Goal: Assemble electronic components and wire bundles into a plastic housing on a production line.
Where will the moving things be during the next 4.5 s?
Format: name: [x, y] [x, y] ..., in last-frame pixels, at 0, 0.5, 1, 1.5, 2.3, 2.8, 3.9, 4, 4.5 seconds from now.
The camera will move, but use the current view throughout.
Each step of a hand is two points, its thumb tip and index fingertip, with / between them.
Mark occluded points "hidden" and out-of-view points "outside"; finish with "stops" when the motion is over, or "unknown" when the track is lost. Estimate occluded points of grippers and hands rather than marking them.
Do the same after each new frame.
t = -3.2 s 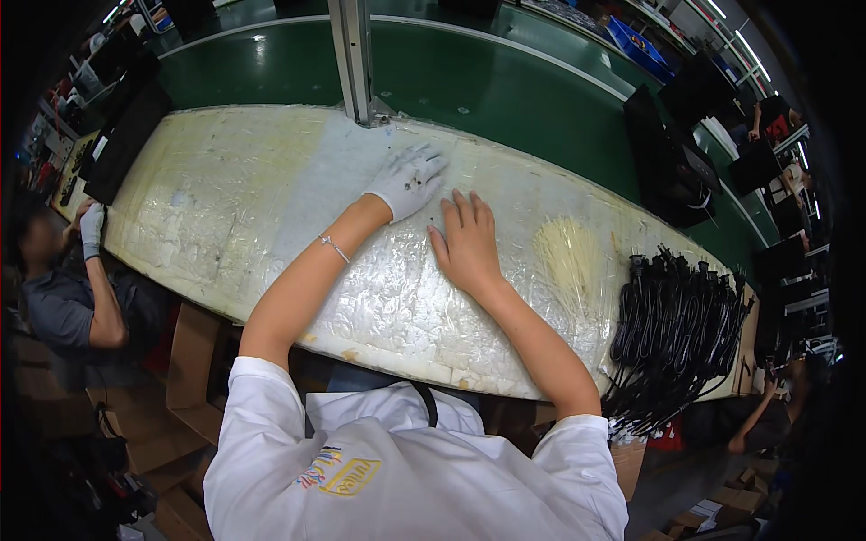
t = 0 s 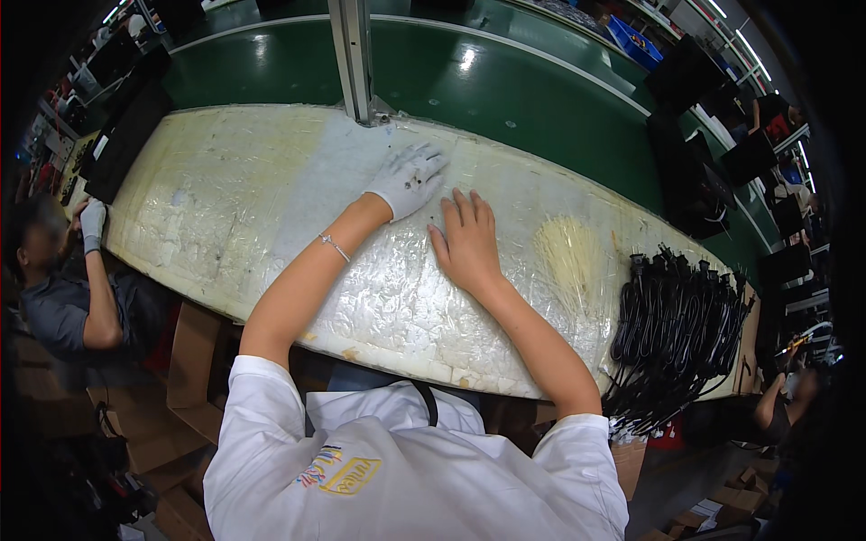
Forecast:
black plastic housing with heat sinks: [127, 137] [127, 137] [127, 137] [143, 178] [234, 245] [384, 249] [472, 212] stops
black ribbed cover with circuit board: hidden hidden hidden [122, 171] [282, 235] [397, 361] [440, 373] [441, 362] [444, 350]

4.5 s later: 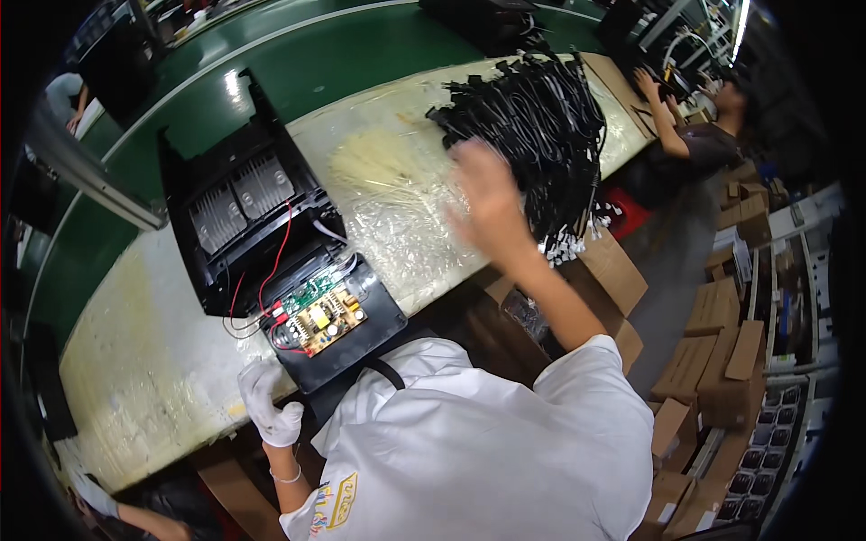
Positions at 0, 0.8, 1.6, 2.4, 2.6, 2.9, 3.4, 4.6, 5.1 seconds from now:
bundled black power cord: hidden [284, 170] [279, 195] [296, 142] [233, 153] stops
cream cable tie: hidden hidden hidden hidden hidden [376, 192] [377, 196] [339, 250] [345, 251]
left hand: [308, 403]/[278, 367] [255, 160]/[295, 127] [107, 111]/[126, 120] [202, 138]/[199, 111] [173, 98]/[191, 113] [244, 182]/[234, 170] [332, 255]/[343, 238] [329, 257]/[324, 257] [329, 262]/[334, 242]
right hand: [447, 207]/[456, 185] [362, 199]/[340, 186] [351, 267]/[351, 258] [358, 274]/[359, 267] [362, 270]/[359, 261] [388, 198]/[381, 193] [386, 196]/[385, 191] [353, 259]/[344, 253] [358, 254]/[355, 248]

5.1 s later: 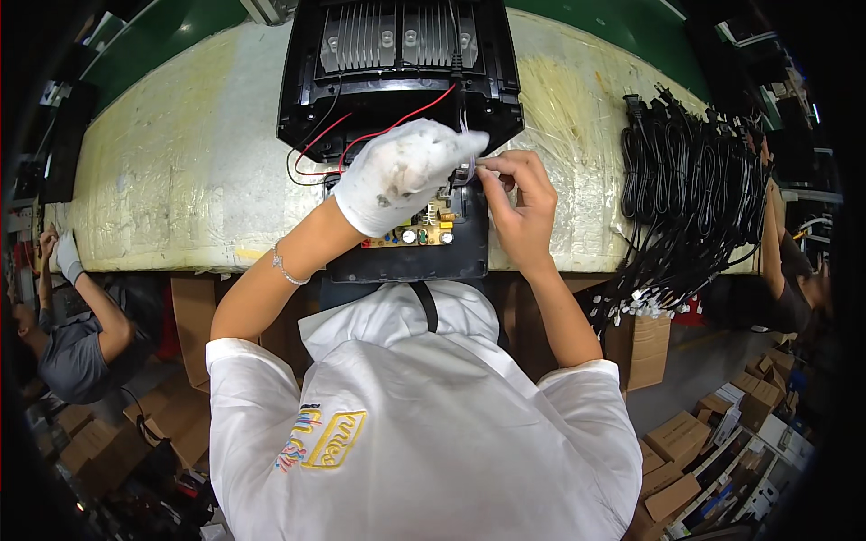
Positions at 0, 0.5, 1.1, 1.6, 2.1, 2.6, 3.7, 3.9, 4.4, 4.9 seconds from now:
black ribbed cover with circuit board: [410, 234] [410, 234] [410, 234] [410, 234] [410, 234] [410, 234] [406, 230] [427, 227] [428, 247] [432, 262]
cream cable tie: [475, 162] [479, 164] [481, 166] [496, 170] [499, 155] [493, 150] hidden hidden hidden hidden
left hand: [452, 162]/[474, 147] [439, 181]/[478, 156] [448, 185]/[473, 161] [467, 187]/[485, 172] [478, 162]/[478, 154] [489, 148]/[463, 129] [382, 272]/[379, 236] [379, 271]/[388, 251] [394, 312]/[419, 296] [424, 308]/[360, 244]

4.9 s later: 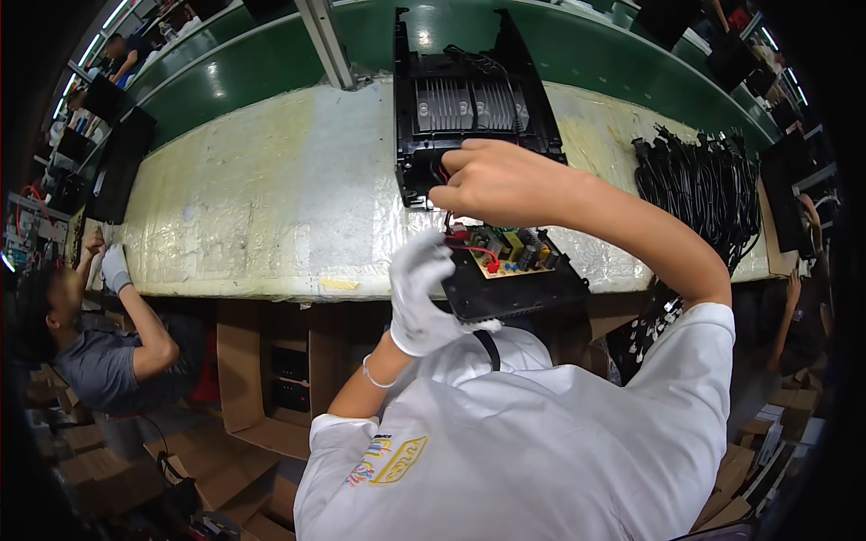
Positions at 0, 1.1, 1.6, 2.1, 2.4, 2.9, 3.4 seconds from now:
black ribbed cover with circuit board: [511, 273] [523, 252] [517, 251] [517, 252] [520, 255] [522, 250] [525, 249]
left hand: [501, 320]/[453, 264] [479, 242]/[470, 218] [468, 244]/[466, 220] [467, 246]/[467, 224] [464, 245]/[465, 224] [468, 247]/[466, 224] [465, 252]/[473, 224]
right hand: [461, 208]/[461, 198] [512, 220]/[500, 213] [508, 210]/[485, 197] [504, 202]/[495, 196] [470, 195]/[461, 177] [506, 213]/[489, 204] [573, 298]/[594, 268]

